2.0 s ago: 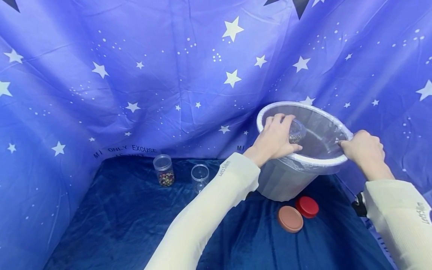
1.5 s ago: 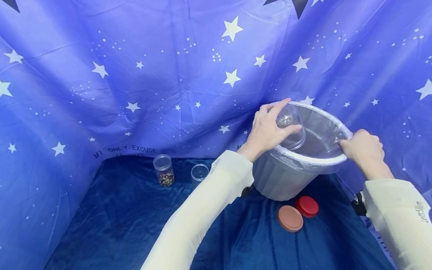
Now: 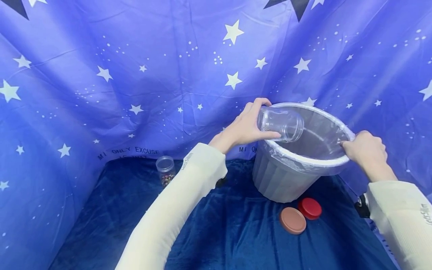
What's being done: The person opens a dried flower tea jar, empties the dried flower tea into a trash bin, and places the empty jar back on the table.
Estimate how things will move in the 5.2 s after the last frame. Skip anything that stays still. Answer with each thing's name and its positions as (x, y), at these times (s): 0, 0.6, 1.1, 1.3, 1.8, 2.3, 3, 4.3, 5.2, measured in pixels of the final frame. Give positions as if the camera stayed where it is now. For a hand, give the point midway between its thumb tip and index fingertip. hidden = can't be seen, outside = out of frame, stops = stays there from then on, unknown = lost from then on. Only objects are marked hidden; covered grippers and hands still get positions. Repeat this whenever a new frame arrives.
wide clear plastic jar: (281, 124) (281, 125) (277, 125) (276, 125) (272, 119) (260, 112) (238, 113) (199, 120) (181, 139)
left hand: (281, 119) (277, 127) (274, 128) (274, 127) (270, 122) (259, 117) (241, 116) (203, 122) (187, 141)

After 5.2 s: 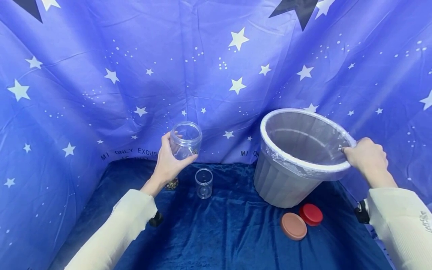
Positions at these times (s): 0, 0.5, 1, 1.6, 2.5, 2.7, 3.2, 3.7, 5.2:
wide clear plastic jar: (185, 141) (181, 152) (177, 165) (179, 179) (180, 187) (180, 189) (179, 190) (177, 192) (176, 193)
left hand: (191, 143) (187, 155) (183, 169) (184, 181) (183, 189) (184, 192) (183, 193) (183, 195) (181, 197)

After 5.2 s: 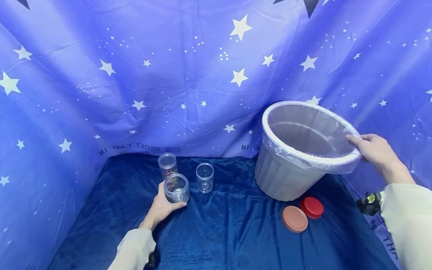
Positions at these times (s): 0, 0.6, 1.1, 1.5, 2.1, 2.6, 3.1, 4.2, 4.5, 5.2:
left hand: (182, 192) (181, 192) (178, 190) (172, 183) (161, 174) (159, 174) (158, 176) (161, 166) (166, 165) (171, 168)
right hand: (359, 139) (360, 137) (365, 126) (352, 123) (321, 123) (288, 131) (263, 150) (251, 178) (250, 182) (247, 189)

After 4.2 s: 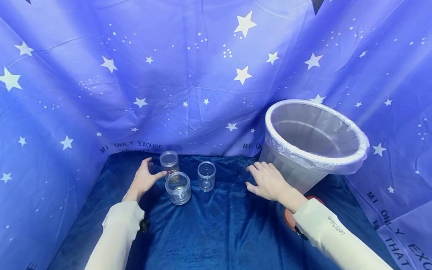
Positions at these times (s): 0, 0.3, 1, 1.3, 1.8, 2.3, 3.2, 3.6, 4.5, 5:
tall clear lidded jar of dried flower tea: (169, 164) (169, 164) (170, 164) (164, 164) (163, 158) (165, 154) (193, 157) (208, 166) (223, 182) (226, 186)
left hand: (162, 164) (168, 163) (172, 166) (169, 165) (167, 161) (169, 157) (197, 160) (211, 169) (228, 184) (232, 187)
right hand: (253, 177) (252, 181) (249, 189) (246, 189) (242, 181) (243, 177) (245, 164) (241, 162) (231, 168) (233, 173)

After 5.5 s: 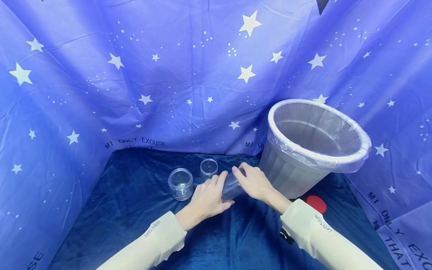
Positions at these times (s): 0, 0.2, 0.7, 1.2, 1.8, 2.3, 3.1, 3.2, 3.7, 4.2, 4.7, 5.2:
left hand: (235, 187) (235, 190) (237, 193) (240, 195) (238, 189) (236, 188) (237, 190) (237, 191) (238, 193) (241, 199) (238, 196) (237, 193)
right hand: (241, 172) (242, 174) (246, 177) (246, 178) (246, 175) (246, 177) (245, 177) (245, 178) (244, 179) (243, 185) (245, 177) (245, 178)

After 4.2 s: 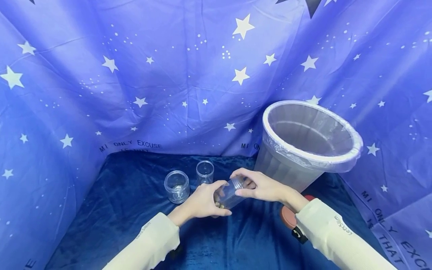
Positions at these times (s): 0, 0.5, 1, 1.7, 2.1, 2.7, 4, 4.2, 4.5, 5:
right hand: (239, 186) (240, 178) (241, 179) (242, 180) (240, 180) (239, 183) (237, 185) (239, 179) (244, 173) (245, 180)

